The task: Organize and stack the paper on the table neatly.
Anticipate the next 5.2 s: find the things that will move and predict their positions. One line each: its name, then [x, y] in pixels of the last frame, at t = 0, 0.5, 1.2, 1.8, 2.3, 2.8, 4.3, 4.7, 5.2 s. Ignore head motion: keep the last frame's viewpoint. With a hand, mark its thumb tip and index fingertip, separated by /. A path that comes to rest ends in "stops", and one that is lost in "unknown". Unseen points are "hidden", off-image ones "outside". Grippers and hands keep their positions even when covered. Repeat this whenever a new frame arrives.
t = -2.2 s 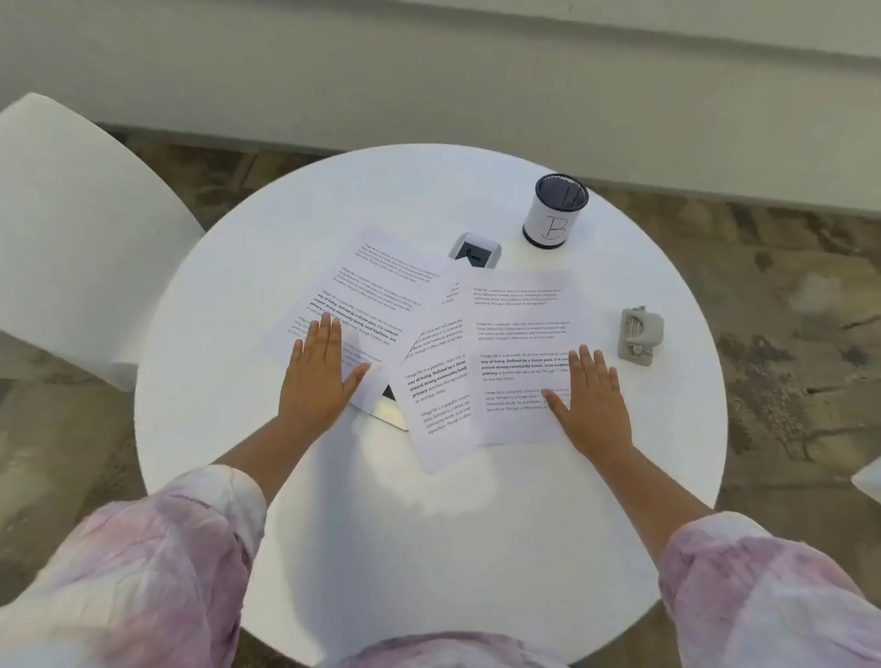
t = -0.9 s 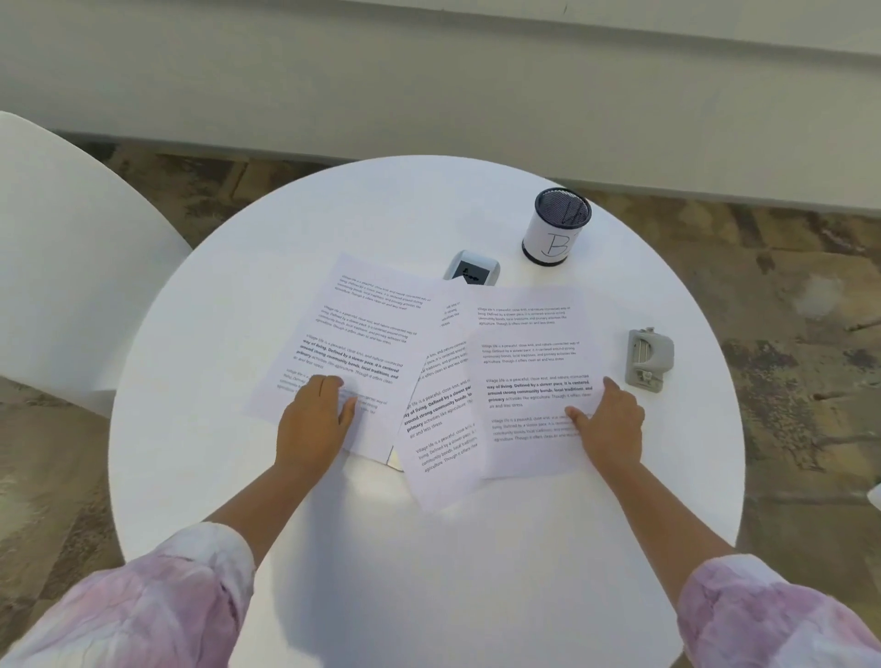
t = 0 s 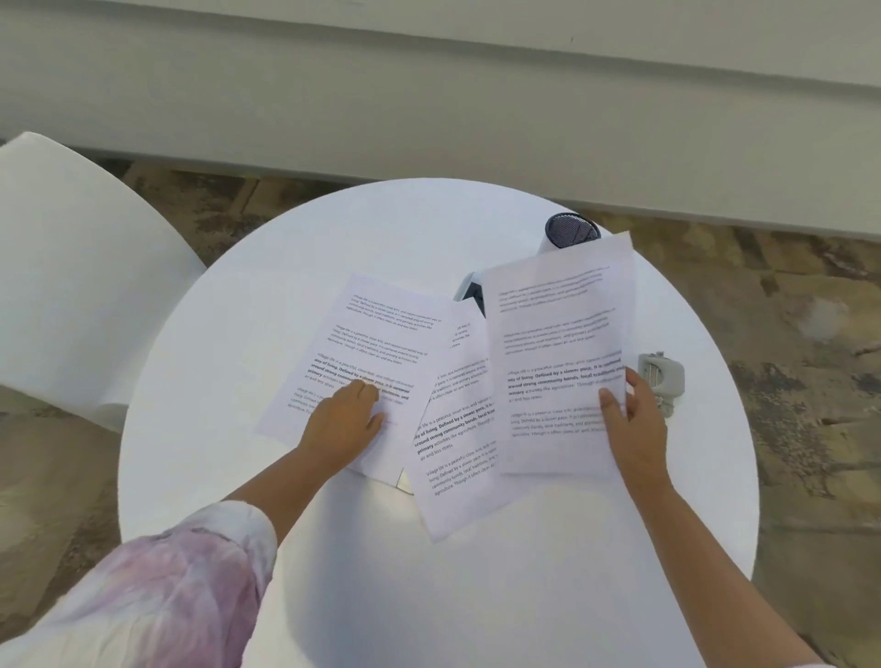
printed paper sheet: [557, 358] [441, 359] [340, 367] [364, 383] [374, 384] [393, 384] [424, 348] [427, 268] [444, 283]
printed paper sheet: [365, 369] [321, 369] [321, 369] [420, 332] [429, 331] [442, 308] hidden hidden hidden
left hand: [378, 409]/[370, 396] [389, 355]/[407, 355] [293, 362]/[294, 363] [317, 378]/[306, 372] [356, 372]/[334, 357] [348, 392]/[343, 375] [374, 350]/[369, 338] [371, 291]/[368, 271] [389, 308]/[383, 299]
right hand: [602, 390]/[614, 367] [496, 383]/[508, 351] [452, 376]/[443, 400] [425, 383]/[424, 399] [426, 381]/[437, 391] [454, 339]/[442, 375] [468, 329]/[452, 316] [501, 321]/[493, 287] [498, 308]/[502, 296]

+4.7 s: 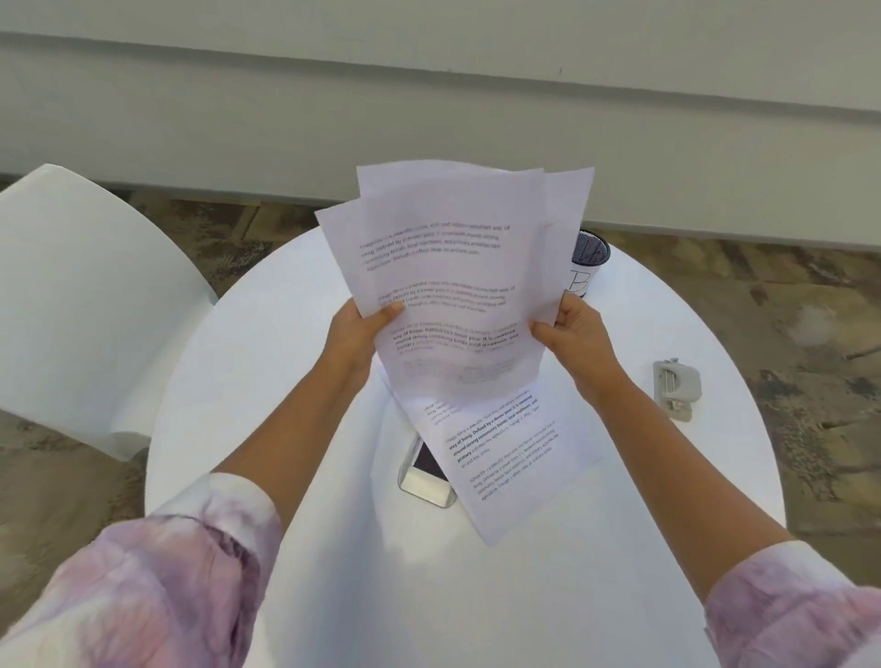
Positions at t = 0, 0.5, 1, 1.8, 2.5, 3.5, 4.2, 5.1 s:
printed paper sheet: [454, 282] [469, 297] [501, 392] [475, 431] [533, 374] [608, 414] [597, 402] [519, 454]
left hand: [404, 305]/[397, 287] [419, 323]/[410, 315] [438, 391]/[430, 396] [424, 401]/[409, 396] [483, 366]/[470, 343] [552, 422]/[541, 405] [541, 421]/[545, 411] [501, 465]/[490, 452]
right hand: [531, 331]/[524, 298] [526, 319]/[527, 308] [544, 357]/[542, 353] [526, 399]/[535, 381] [597, 380]/[606, 367] [632, 448]/[644, 416] [645, 442]/[645, 418] [606, 481]/[600, 468]

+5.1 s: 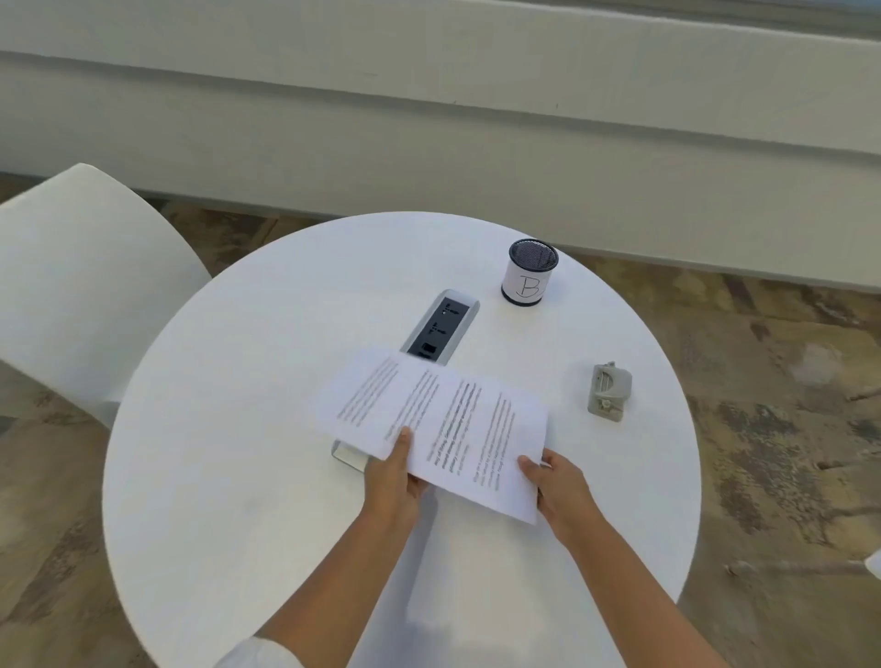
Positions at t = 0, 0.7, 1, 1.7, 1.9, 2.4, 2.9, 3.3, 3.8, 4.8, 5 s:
printed paper sheet: [438, 427] [485, 407] [502, 413] [477, 396] [487, 409] [511, 369] [512, 383] [464, 342] [496, 360] [464, 402] [448, 376]
left hand: [412, 430]/[406, 420] [392, 401]/[402, 396] [415, 421]/[411, 403] [421, 433]/[414, 417] [436, 458]/[423, 438] [426, 384]/[425, 363] [440, 378]/[446, 359] [417, 370]/[424, 357] [378, 372]/[383, 358] [390, 408]/[389, 392] [389, 417]/[382, 401]
right hand: [520, 461]/[520, 452] [573, 446]/[577, 429] [581, 459]/[580, 427] [546, 434]/[578, 440] [535, 427]/[536, 411] [558, 394]/[558, 368] [557, 397]/[557, 373] [536, 409]/[569, 385] [572, 405]/[581, 384] [559, 387]/[579, 363] [524, 386]/[554, 386]

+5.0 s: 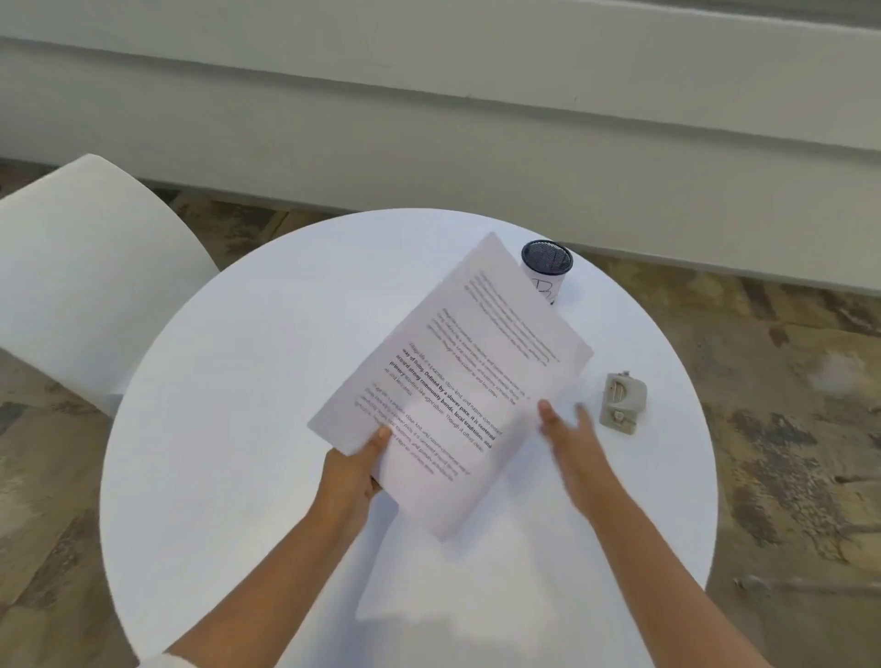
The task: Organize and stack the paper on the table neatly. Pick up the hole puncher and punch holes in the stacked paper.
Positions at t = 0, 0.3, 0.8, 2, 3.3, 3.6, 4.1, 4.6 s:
printed paper sheet: [454, 386] [465, 404] [449, 437] [447, 438] [461, 418] [457, 419] [447, 416] [445, 414]
gray hole puncher: [624, 402] [624, 402] [624, 402] [616, 379] [566, 451] [565, 448] [563, 451] [552, 446]
left hand: [392, 427]/[385, 410] [410, 455]/[397, 432] [397, 407]/[403, 423] [387, 420]/[391, 427] [399, 398]/[402, 401] [397, 397]/[402, 400] [388, 393]/[393, 397] [386, 394]/[391, 398]
right hand: [534, 399]/[565, 397] [509, 436]/[510, 414] [504, 453]/[495, 426] [598, 385]/[611, 392] [566, 439]/[553, 437] [572, 444]/[552, 436] [571, 447]/[553, 435] [557, 447]/[543, 433]

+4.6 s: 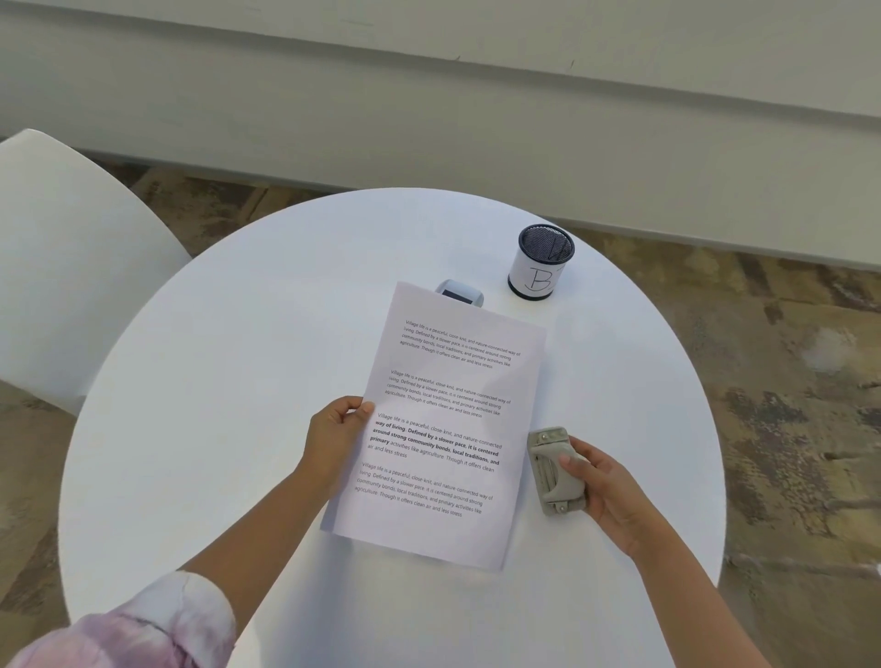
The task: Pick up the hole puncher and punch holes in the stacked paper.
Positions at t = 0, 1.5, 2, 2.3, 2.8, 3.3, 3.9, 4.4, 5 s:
printed paper sheet: [438, 424] [458, 450] [457, 452] [457, 451] [457, 451] [458, 451] [460, 449] [452, 442] [434, 437]
gray hole puncher: [557, 471] [542, 466] [540, 466] [539, 467] [540, 467] [544, 465] [550, 465] [574, 450] [603, 427]
left hand: [372, 404]/[378, 409] [390, 441]/[397, 447] [390, 441]/[396, 450] [390, 441]/[396, 448] [391, 441]/[396, 448] [391, 441]/[397, 447] [391, 439]/[399, 442] [383, 433]/[390, 435] [365, 433]/[372, 437]
right hand: [561, 465]/[544, 441] [549, 451]/[530, 445] [548, 452]/[535, 445] [546, 453]/[537, 445] [547, 455]/[538, 447] [548, 449]/[534, 445] [555, 445]/[535, 445] [588, 438]/[568, 429] [615, 396]/[605, 406]

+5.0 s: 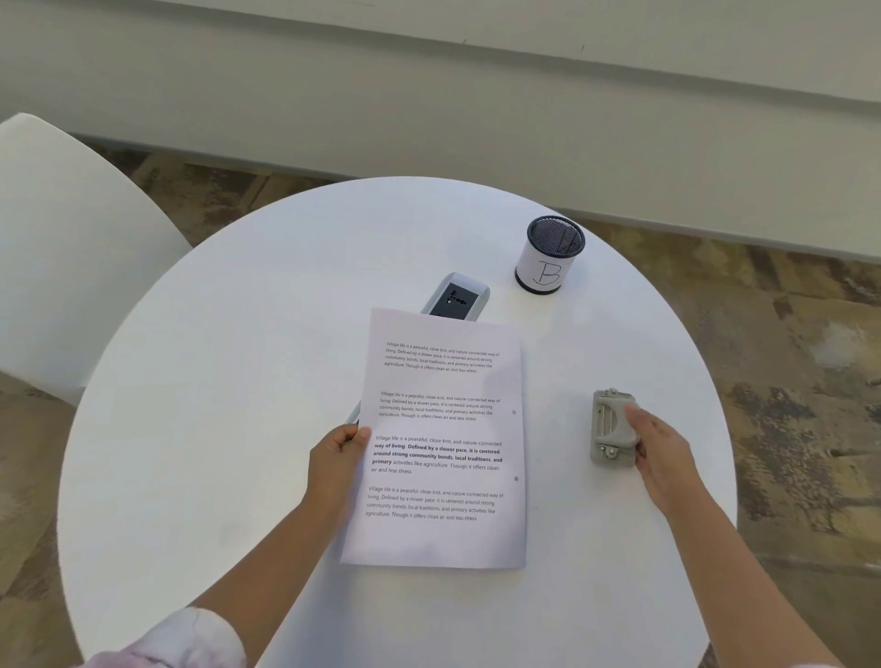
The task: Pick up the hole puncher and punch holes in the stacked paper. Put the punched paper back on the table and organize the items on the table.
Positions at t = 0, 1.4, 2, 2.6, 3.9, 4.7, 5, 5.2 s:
printed paper sheet: [439, 435] [423, 427] [434, 375] [421, 373] [294, 287] stops
left hand: [369, 431]/[376, 435] [353, 422]/[358, 423] [339, 392]/[348, 400] [335, 416]/[344, 427] [226, 303]/[234, 305] [258, 317]/[249, 293] [326, 381]/[324, 356] [357, 418]/[362, 393]
right hand: [627, 396]/[616, 405] [642, 395]/[651, 397] [499, 413]/[493, 392] [494, 448]/[485, 439] [349, 333]/[351, 334] [372, 349]/[364, 339] [485, 409]/[475, 396] [572, 466]/[560, 447]

